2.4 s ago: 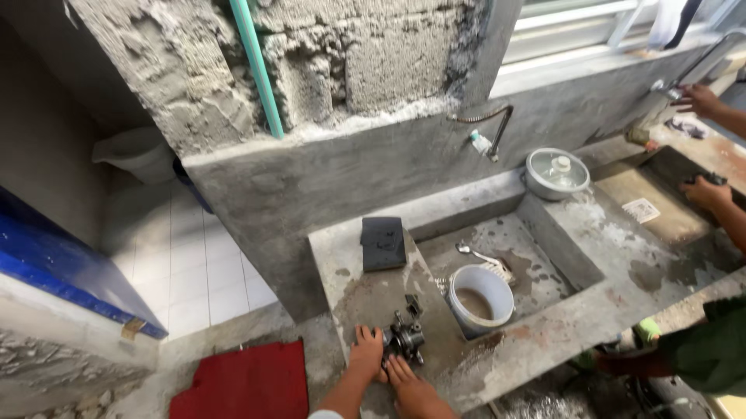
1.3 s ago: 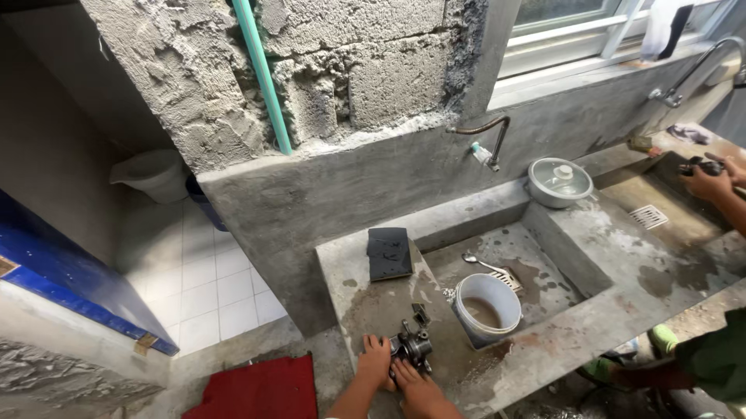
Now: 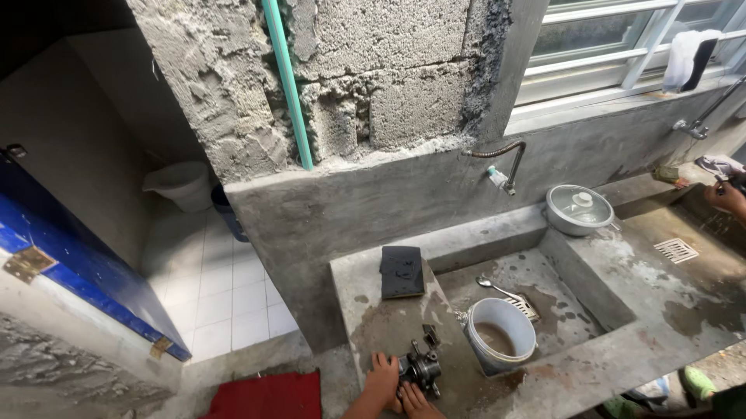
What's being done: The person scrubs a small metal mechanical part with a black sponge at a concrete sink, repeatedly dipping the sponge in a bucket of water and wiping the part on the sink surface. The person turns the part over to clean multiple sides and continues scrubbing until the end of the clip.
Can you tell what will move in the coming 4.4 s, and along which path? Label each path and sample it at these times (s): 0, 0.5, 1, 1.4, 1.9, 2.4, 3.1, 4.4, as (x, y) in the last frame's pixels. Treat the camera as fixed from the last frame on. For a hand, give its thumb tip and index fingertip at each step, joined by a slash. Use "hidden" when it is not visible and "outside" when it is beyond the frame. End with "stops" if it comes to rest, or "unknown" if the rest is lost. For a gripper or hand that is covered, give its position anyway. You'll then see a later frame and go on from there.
dark metal mechanical part: (420, 369) (419, 368) (422, 366) (420, 359) (440, 364) (452, 362) (424, 352) (460, 377)
left hand: (402, 369)/(395, 362) (399, 372)/(393, 353) (401, 387)/(396, 350) (398, 392)/(393, 341) (420, 407)/(412, 350) (431, 391)/(423, 339) (405, 385)/(401, 333) (437, 410)/(437, 352)

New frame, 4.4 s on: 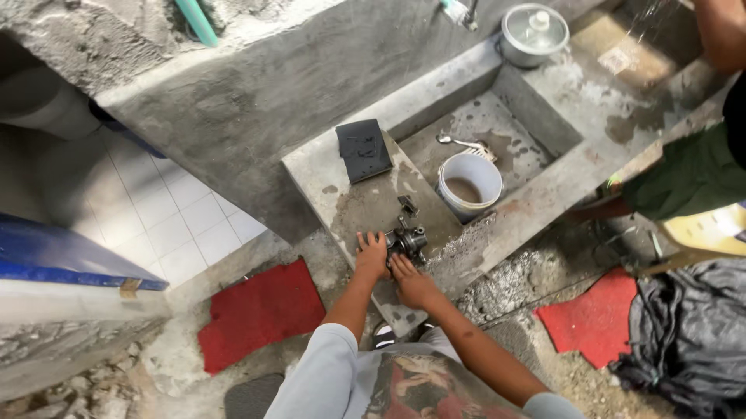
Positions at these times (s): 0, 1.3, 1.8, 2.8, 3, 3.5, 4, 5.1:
left hand: (391, 275)/(382, 227) (387, 269)/(377, 225) (388, 267)/(378, 223) (394, 272)/(384, 225) (395, 269)/(383, 224) (393, 268)/(383, 222) (395, 269)/(385, 223) (391, 260)/(380, 214)
right hand: (396, 287)/(386, 251) (397, 281)/(387, 250) (394, 279)/(384, 247) (407, 284)/(393, 252) (405, 283)/(391, 250) (406, 285)/(391, 249) (411, 287)/(395, 251) (408, 275)/(391, 244)

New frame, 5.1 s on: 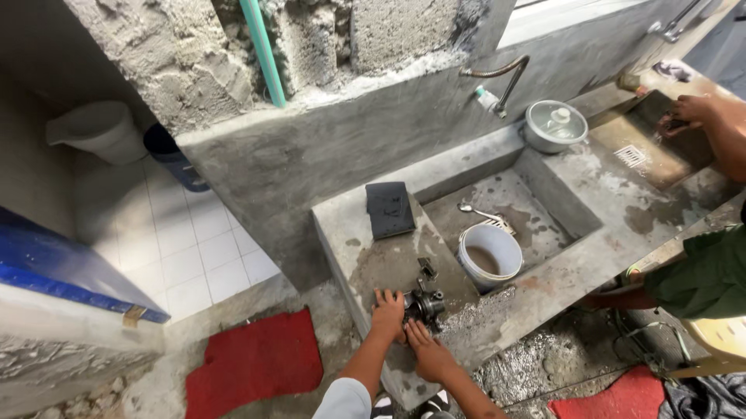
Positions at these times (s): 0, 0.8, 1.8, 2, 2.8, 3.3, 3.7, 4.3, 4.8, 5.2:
dark metal mechanical part: (423, 306) (427, 310) (427, 311) (427, 311) (428, 309) (433, 309) (435, 311) (434, 312) (445, 316) (442, 318)
left hand: (404, 339)/(398, 287) (407, 335)/(404, 289) (409, 351)/(401, 291) (408, 350)/(400, 291) (406, 346)/(400, 293) (409, 339)/(405, 289) (412, 341)/(411, 292) (412, 342)/(410, 295) (425, 358)/(419, 301) (424, 357)/(418, 303)
right hand: (420, 358)/(405, 320) (420, 364)/(405, 320) (417, 360)/(406, 320) (422, 362)/(409, 323) (423, 361)/(410, 323) (426, 362)/(410, 321) (428, 360)/(414, 320) (426, 366)/(416, 323) (440, 357)/(428, 329) (481, 359)/(473, 346)

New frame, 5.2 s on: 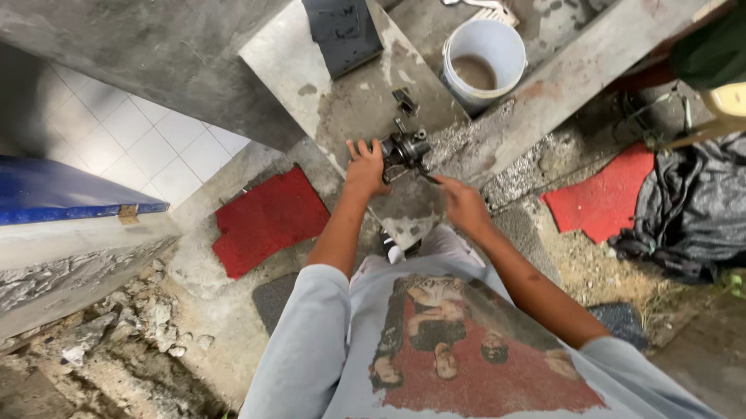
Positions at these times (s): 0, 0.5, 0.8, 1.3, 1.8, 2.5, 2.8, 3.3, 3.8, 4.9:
dark metal mechanical part: (403, 151) (402, 122) (401, 104) (377, 104) (388, 130) (412, 133) (417, 127) (400, 120) (396, 136) (380, 141)
small black scrubbing sponge: (430, 178) (503, 37) (462, 16) (456, 5) (402, 113) (489, 56) (494, 32) (475, 38) (420, 98) (391, 126)
left hand: (390, 195)/(374, 141) (396, 161)/(370, 116) (394, 140)/(372, 97) (372, 123)/(343, 99) (384, 147)/(354, 116) (401, 156)/(370, 123) (408, 155)/(379, 119) (389, 159)/(365, 125) (395, 173)/(396, 148) (372, 171)/(352, 133)
right hand: (443, 188)/(434, 176) (501, 34)/(504, 28) (461, 20)/(453, 16) (448, 2)/outside (403, 112)/(392, 107) (491, 48)/(482, 44) (485, 24)/(473, 13) (466, 24)/(463, 21) (425, 93)/(413, 90) (390, 150)/(377, 122)

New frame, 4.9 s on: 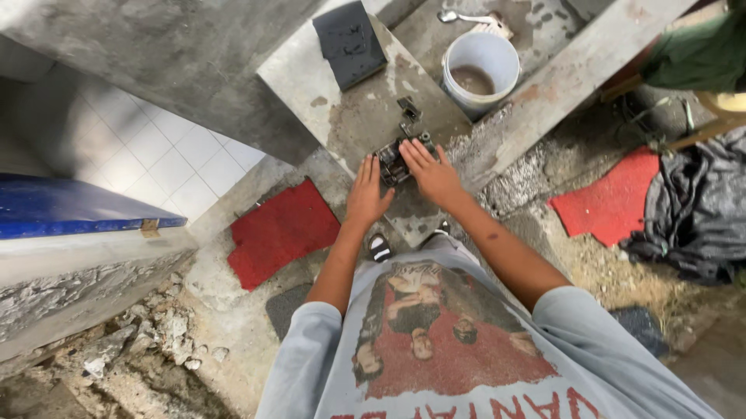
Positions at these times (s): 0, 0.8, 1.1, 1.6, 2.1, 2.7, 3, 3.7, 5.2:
dark metal mechanical part: (402, 159) (413, 151) (415, 151) (416, 151) (418, 151) (410, 146) (409, 151) (413, 148) (421, 140)
left hand: (395, 189)/(375, 153) (407, 179)/(388, 139) (410, 182)/(392, 136) (404, 169)/(389, 138) (404, 166)/(394, 138) (400, 158)/(392, 137) (401, 165)/(388, 130) (404, 168)/(387, 126) (444, 170)/(428, 136)
right hand: (412, 168)/(399, 141) (417, 164)/(405, 139) (420, 166)/(408, 139) (419, 171)/(404, 142) (426, 172)/(412, 139) (412, 167)/(400, 138) (408, 173)/(398, 141) (420, 167)/(409, 136) (450, 168)/(443, 135)

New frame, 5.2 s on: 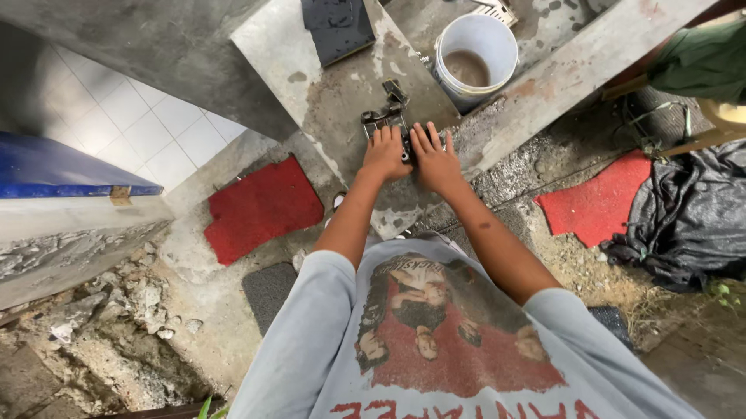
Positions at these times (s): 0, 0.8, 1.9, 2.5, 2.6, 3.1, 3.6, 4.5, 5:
right hand: (415, 166)/(410, 129) (417, 163)/(410, 130) (422, 159)/(414, 127) (429, 157)/(414, 130) (430, 157)/(414, 132) (427, 153)/(414, 125) (434, 151)/(419, 125) (438, 151)/(426, 123) (433, 156)/(421, 125)

